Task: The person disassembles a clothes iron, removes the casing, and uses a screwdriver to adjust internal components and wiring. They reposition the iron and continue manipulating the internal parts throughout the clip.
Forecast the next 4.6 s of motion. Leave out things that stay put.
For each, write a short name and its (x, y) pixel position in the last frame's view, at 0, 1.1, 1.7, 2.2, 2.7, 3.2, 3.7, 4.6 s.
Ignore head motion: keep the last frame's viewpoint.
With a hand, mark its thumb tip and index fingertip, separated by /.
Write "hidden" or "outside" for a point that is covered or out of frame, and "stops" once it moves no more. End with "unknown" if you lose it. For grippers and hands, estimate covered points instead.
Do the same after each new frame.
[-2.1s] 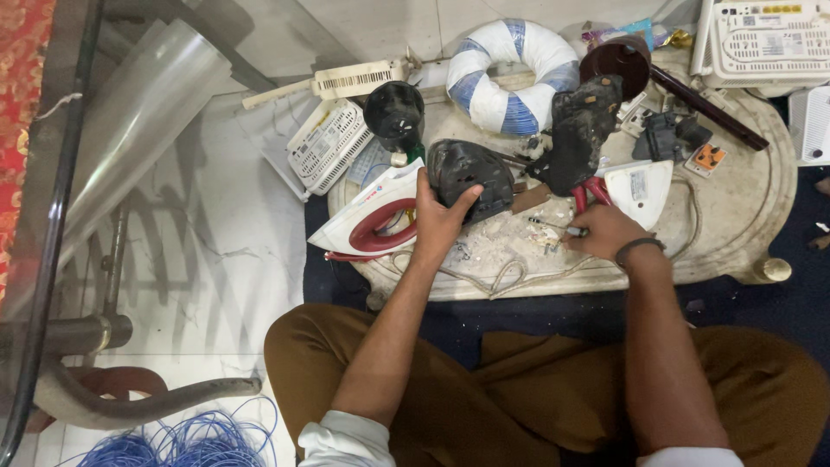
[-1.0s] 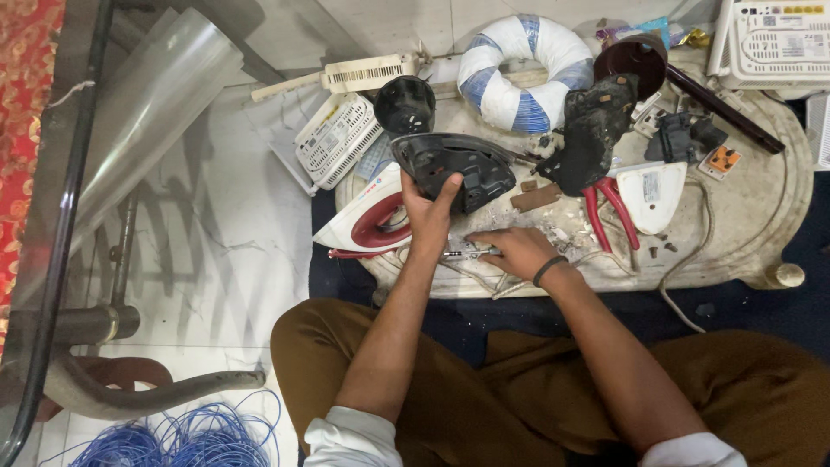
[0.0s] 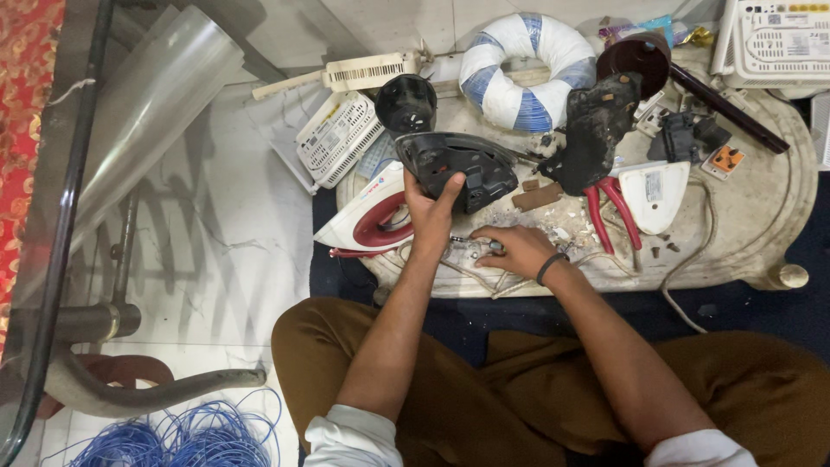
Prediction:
black plastic iron cover: (462, 173) (457, 172) (487, 176) (493, 176) (503, 185) (506, 184) (509, 187) (507, 193)
green-handled screwdriver: (490, 245) (504, 239) (542, 199) (541, 195) (551, 196) (554, 199) stops
left hand: (461, 177)/(434, 153) (453, 175)/(426, 152) (492, 186)/(469, 162) (488, 182)/(473, 158) (505, 198)/(488, 170) (506, 199)/(490, 168) (507, 200)/(498, 181) (507, 206)/(500, 184)
right hand: (477, 265)/(474, 238) (492, 243)/(486, 232) (513, 206)/(520, 183) (514, 205)/(521, 178) (526, 197)/(535, 180) (529, 193)/(537, 175) (533, 192)/(541, 176) (529, 197)/(534, 171)

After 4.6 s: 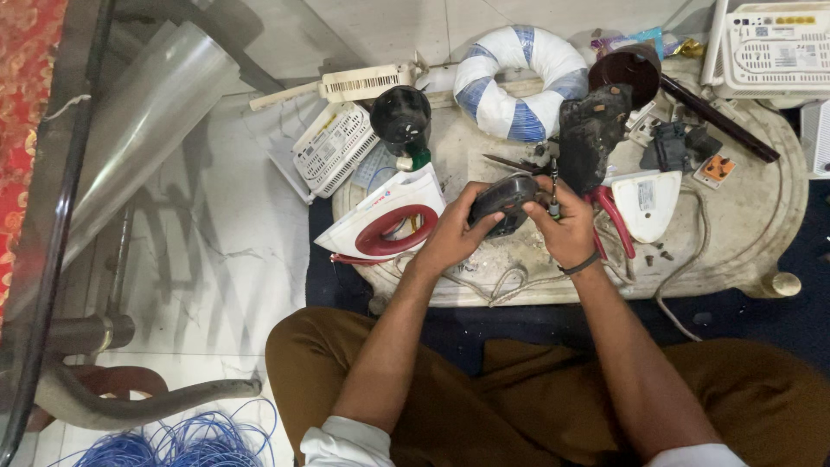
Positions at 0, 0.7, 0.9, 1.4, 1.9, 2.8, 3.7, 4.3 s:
black plastic iron cover: (503, 202) (503, 199) (504, 198) (523, 187) (525, 182) (531, 184) (523, 202) (517, 191)
green-handled screwdriver: (554, 204) (551, 202) (552, 198) (576, 185) (581, 185) (588, 186) (570, 212) (574, 204)
left hand: (503, 215)/(497, 193) (503, 212)/(495, 181) (502, 207)/(483, 179) (485, 203)/(483, 168) (486, 210)/(481, 172) (489, 202)/(483, 173) (497, 252)/(481, 182) (498, 243)/(467, 162)
right hand: (525, 205)/(530, 180) (524, 201)/(532, 186) (526, 200)/(531, 183) (551, 184)/(563, 174) (554, 184)/(570, 170) (563, 180)/(573, 171) (541, 206)/(552, 208) (558, 184)/(555, 201)

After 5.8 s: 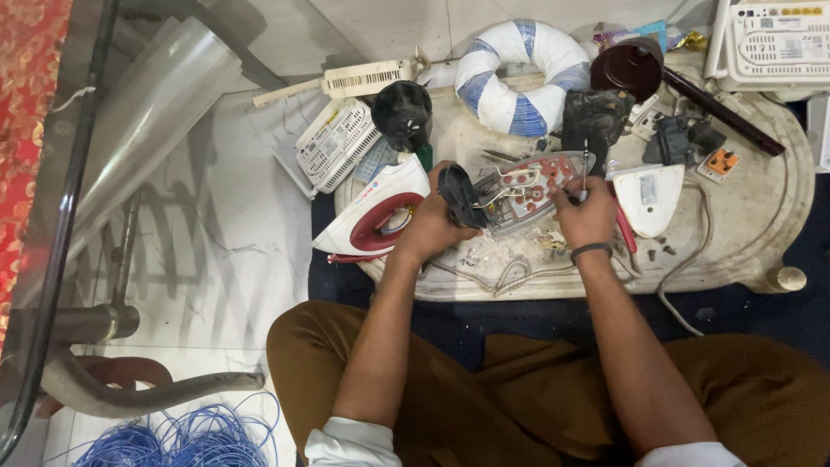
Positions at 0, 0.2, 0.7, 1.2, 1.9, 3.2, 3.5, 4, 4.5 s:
black plastic iron cover: (459, 196) (452, 197) (453, 200) (487, 199) (502, 191) (512, 185) (520, 182) stops
metal iron soleplate with wiring: (533, 187) (529, 185) (543, 171) stops
green-handled screwdriver: (584, 189) (576, 190) (510, 211) (513, 218) (528, 218) (544, 209) (550, 208) (558, 206) (559, 205)
left hand: (477, 232)/(460, 178) (465, 238)/(456, 205) (466, 241)/(459, 192) (480, 241)/(469, 165) (452, 220)/(457, 189) (465, 208)/(435, 180) (461, 205)/(450, 203) (458, 200)/(450, 196) (457, 205)/(458, 181)
right hand: (553, 192)/(571, 192) (558, 187)/(574, 191) (490, 216)/(502, 192) (490, 226)/(490, 200) (500, 214)/(521, 219) (514, 205)/(536, 220) (518, 201)/(540, 217) (526, 196)/(547, 212) (528, 196)/(549, 210)

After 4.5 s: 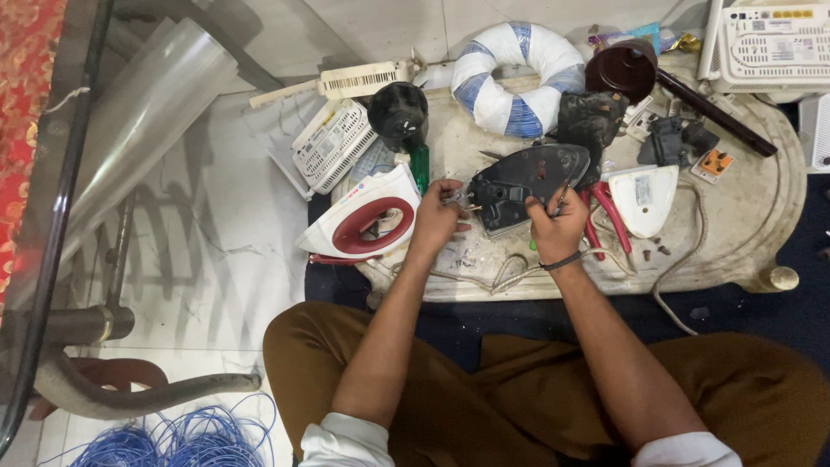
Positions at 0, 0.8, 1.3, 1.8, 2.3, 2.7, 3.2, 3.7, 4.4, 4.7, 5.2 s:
black plastic iron cover: (525, 183) (528, 185) (535, 187) (531, 186) (509, 193) (515, 181) (520, 183) (517, 183) (503, 188) (493, 190) (463, 193)
green-handled screwdriver: (560, 206) (562, 209) (565, 210) (561, 210) (534, 217) (550, 202) (555, 197) (551, 201) (526, 213) (515, 217) (493, 220)
left hand: (458, 206)/(459, 182) (463, 205)/(461, 198) (463, 201)/(462, 196) (472, 208)/(468, 202) (469, 210)/(466, 196) (462, 205)/(461, 198) (465, 211)/(463, 206) (470, 214)/(464, 211) (465, 214)/(456, 186) (484, 233)/(463, 172) (490, 232)/(467, 191)
right hand: (529, 198)/(551, 212) (532, 201)/(553, 214) (540, 200)/(556, 197) (537, 200)/(552, 193) (512, 221)/(526, 188) (531, 197)/(541, 184) (537, 192)/(545, 181) (532, 196)/(540, 182) (505, 209)/(519, 196) (494, 216)/(508, 205) (475, 224)/(468, 200)

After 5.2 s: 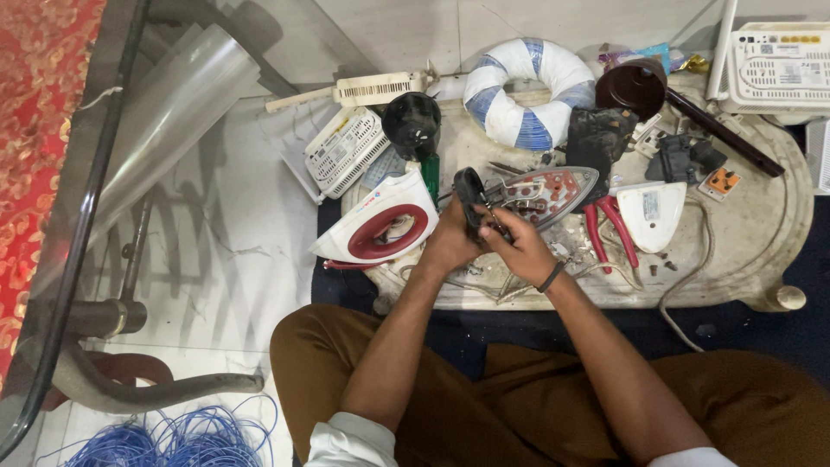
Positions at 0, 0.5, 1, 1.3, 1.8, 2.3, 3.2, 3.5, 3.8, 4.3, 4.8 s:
black plastic iron cover: (471, 201) (473, 212) (470, 217) (474, 218) (464, 202) (460, 202) (461, 205) (470, 208) (466, 200) (444, 205) (442, 201)
green-handled screwdriver: (501, 228) (513, 220) (498, 221) (505, 218) (509, 214) (499, 217) (509, 209) stops
left hand: (497, 240)/(475, 199) (501, 250)/(489, 208) (497, 250)/(469, 186) (500, 255)/(467, 186) (497, 243)/(476, 204) (489, 226)/(449, 156) (472, 229)/(459, 182) (474, 229)/(432, 169) (454, 213)/(437, 174) (483, 224)/(483, 203) (480, 222)/(476, 218)
right hand: (482, 232)/(476, 208) (496, 220)/(495, 209) (493, 222)/(498, 215) (494, 214)/(503, 216) (494, 213)/(502, 211) (492, 218)/(496, 214) (501, 209)/(508, 198) (501, 209)/(507, 204) stops

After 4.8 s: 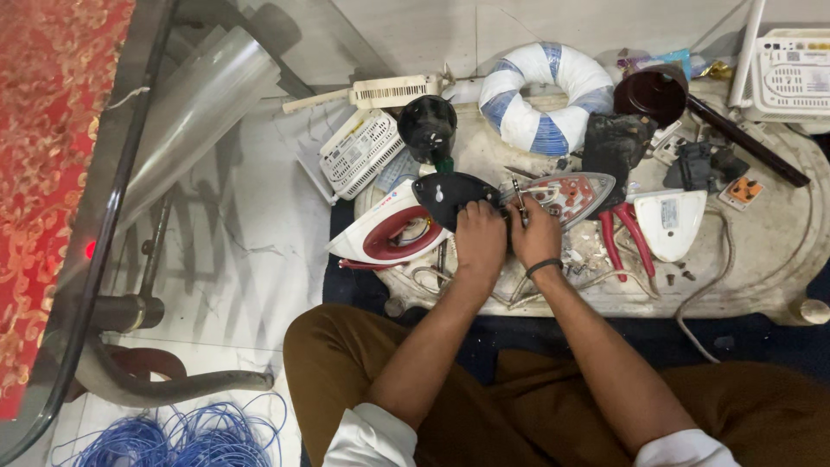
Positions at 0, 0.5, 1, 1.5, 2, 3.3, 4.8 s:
green-handled screwdriver: (523, 211) (524, 210) (531, 214) (534, 212) (533, 213) (524, 251) (581, 223)
right hand: (511, 205)/(514, 204) (514, 208)/(514, 201) (521, 211)/(525, 196) (521, 210)/(528, 196) (521, 210)/(528, 196) (516, 258)/(519, 247) (562, 216)/(552, 222)

